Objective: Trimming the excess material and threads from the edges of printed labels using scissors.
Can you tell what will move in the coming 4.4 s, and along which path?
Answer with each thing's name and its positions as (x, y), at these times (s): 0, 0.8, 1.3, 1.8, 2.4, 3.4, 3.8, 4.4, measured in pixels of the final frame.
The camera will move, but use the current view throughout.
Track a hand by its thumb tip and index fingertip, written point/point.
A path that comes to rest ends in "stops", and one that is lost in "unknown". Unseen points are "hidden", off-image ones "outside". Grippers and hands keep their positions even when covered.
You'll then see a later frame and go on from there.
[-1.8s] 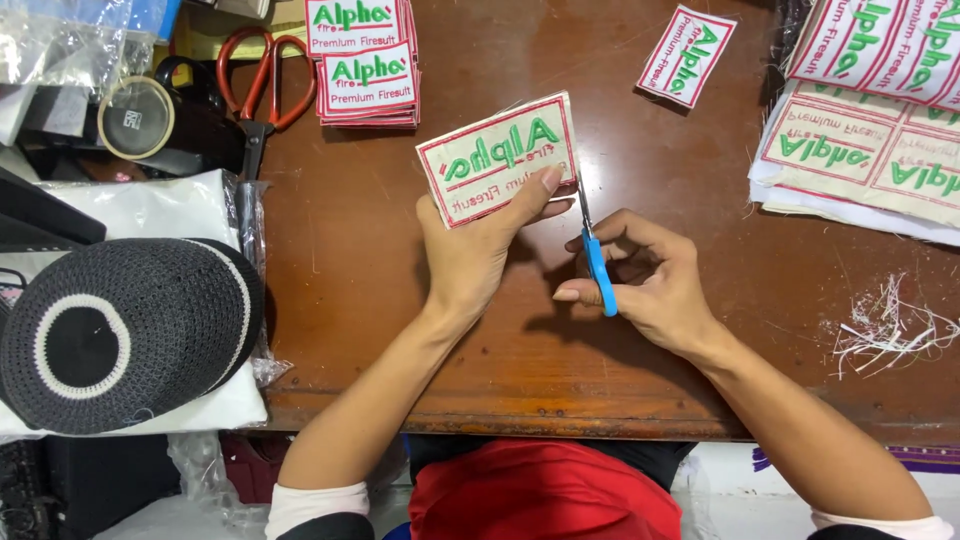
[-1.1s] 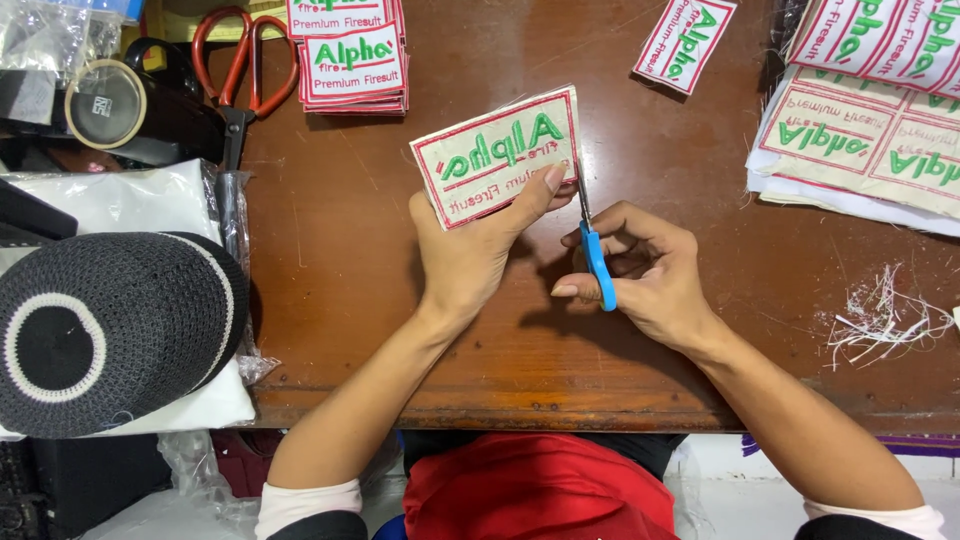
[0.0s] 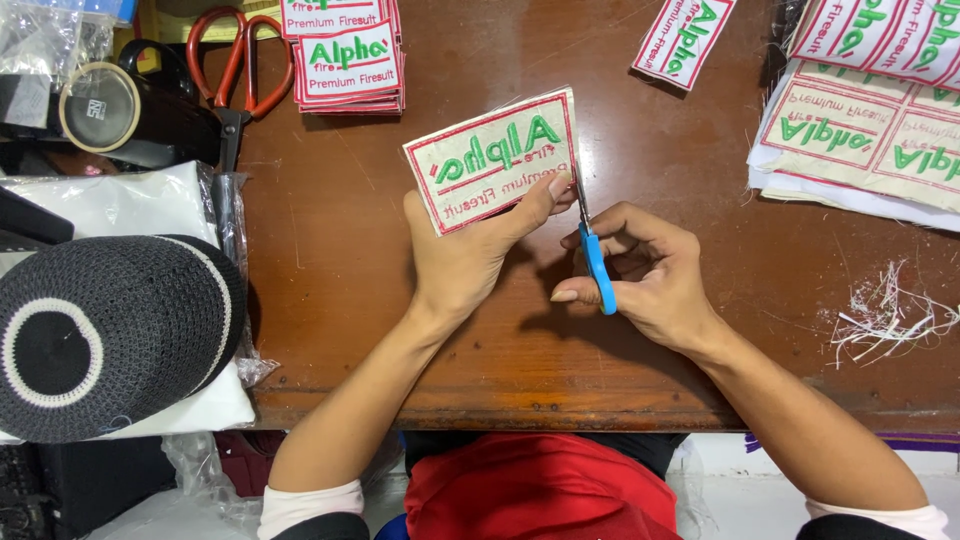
embroidered Alpha label: (490, 159) (490, 160) (494, 163) (496, 165) (500, 168) (493, 172) (500, 179) (499, 178)
left hand: (561, 192)/(532, 143) (562, 192)/(535, 146) (565, 191)/(541, 149) (569, 195)/(541, 148) (568, 200)/(544, 153) (576, 193)/(544, 146) (577, 200)/(551, 160) (578, 195)/(553, 157)

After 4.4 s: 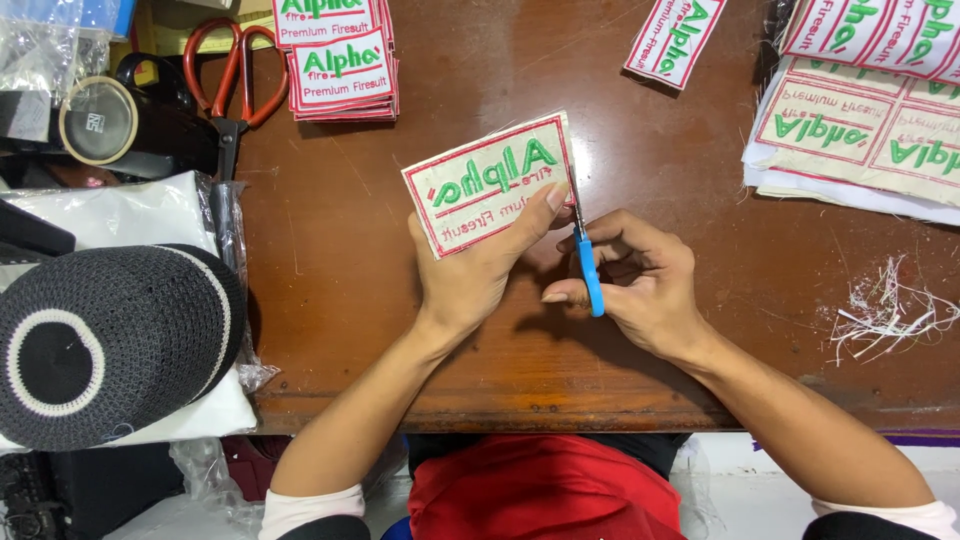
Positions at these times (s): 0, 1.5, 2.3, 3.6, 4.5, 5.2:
embroidered Alpha label: (489, 183) (490, 191) (495, 195) (465, 236) stops
blue-handled scissors: (582, 239) (579, 243) (582, 241) (556, 262) stops
left hand: (568, 198)/(541, 161) (552, 195)/(523, 164) (562, 196)/(533, 169) (513, 222)/(487, 261) (512, 217)/(495, 246) (518, 224)/(506, 239)
right hand: (546, 298)/(564, 250) (538, 303)/(556, 255) (538, 298)/(559, 249) (541, 330)/(562, 286) (540, 329)/(553, 280) (543, 333)/(552, 283)

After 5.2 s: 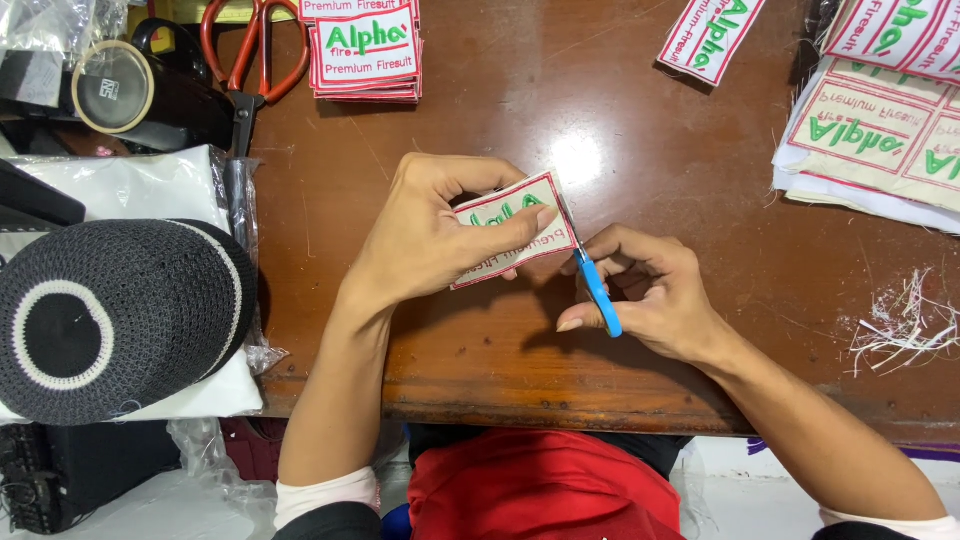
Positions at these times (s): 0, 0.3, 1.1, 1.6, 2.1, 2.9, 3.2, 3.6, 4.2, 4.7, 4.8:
embroidered Alpha label: (502, 229) (502, 229) (506, 233) (510, 234) (507, 235) (511, 237) (513, 238) (517, 240) stops
left hand: (553, 216)/(539, 230) (551, 215)/(539, 228) (557, 220)/(546, 235) (560, 222)/(549, 240) (559, 221)/(546, 239) (556, 210)/(551, 221) (561, 210)/(556, 219) (564, 216)/(559, 224) stops

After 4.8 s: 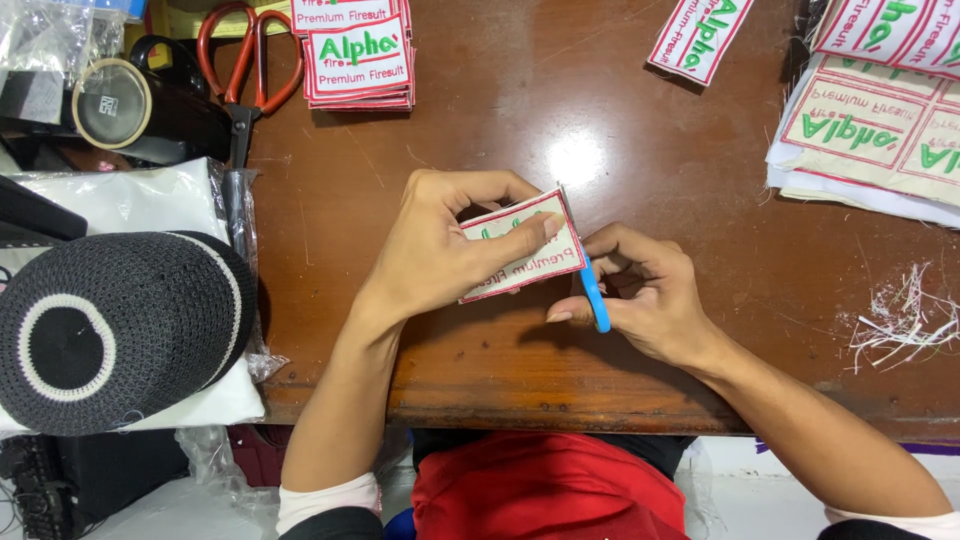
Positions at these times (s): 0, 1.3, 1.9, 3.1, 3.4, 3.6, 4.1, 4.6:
embroidered Alpha label: (510, 246) (516, 253) (514, 256) (518, 259) (509, 229) (517, 221) (577, 169) (596, 150)
blue-handled scissors: (585, 258) (588, 261) (586, 258) (590, 250) (648, 195) (667, 176) (706, 152) (732, 155)
left hand: (554, 221)/(550, 228) (563, 218)/(555, 220) (563, 216)/(555, 219) (572, 222)/(566, 231) (549, 196)/(545, 198) (546, 189)/(544, 181) (577, 220)/(590, 217) (591, 254)/(594, 247)
right hand: (551, 316)/(580, 279) (554, 322)/(577, 272) (553, 318)/(579, 276) (555, 310)/(586, 274) (597, 245)/(621, 227) (611, 223)/(639, 208) (648, 192)/(671, 167) (659, 197)/(684, 173)

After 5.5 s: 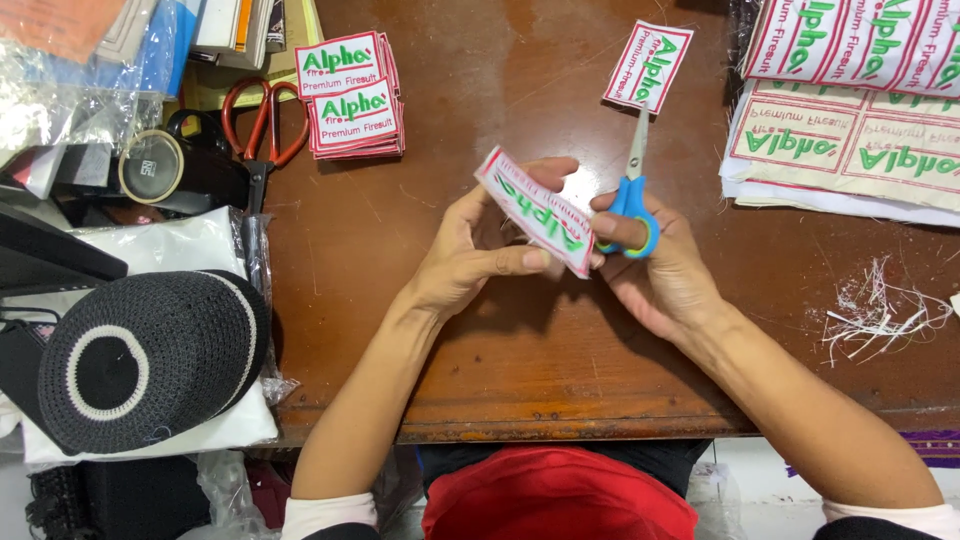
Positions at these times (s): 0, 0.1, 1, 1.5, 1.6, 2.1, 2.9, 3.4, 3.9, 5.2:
embroidered Alpha label: (537, 212) (529, 234) (459, 158) (472, 162) (473, 163) (471, 164) (470, 164) (470, 163) (469, 165) (479, 175)
blue-handled scissors: (631, 179) (613, 192) (564, 254) stops
left hand: (555, 262)/(558, 176) (550, 251)/(529, 220) (516, 206)/(493, 177) (523, 215)/(501, 186) (523, 215)/(501, 188) (527, 216)/(505, 188) (521, 220)/(504, 187) (519, 218)/(503, 186) (520, 219)/(503, 186) (526, 223)/(509, 193)
right hand: (587, 222)/(592, 203) (574, 237)/(578, 217) (540, 309)/(548, 262) (539, 312)/(550, 265) (538, 312)/(551, 265) (536, 311)/(551, 266) (535, 314)/(563, 271) (536, 311)/(563, 271) (534, 310)/(562, 273) (535, 317)/(550, 269)

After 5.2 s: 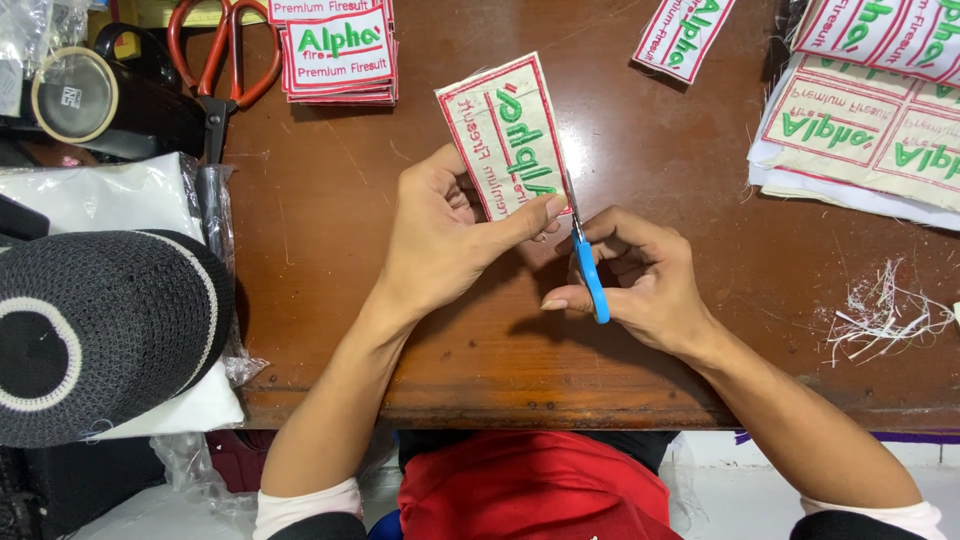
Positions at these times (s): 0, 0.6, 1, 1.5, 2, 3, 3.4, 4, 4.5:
embroidered Alpha label: (504, 143) (503, 141) (508, 145) (508, 144) (508, 158) (506, 157) (512, 162) (511, 161) (514, 172)

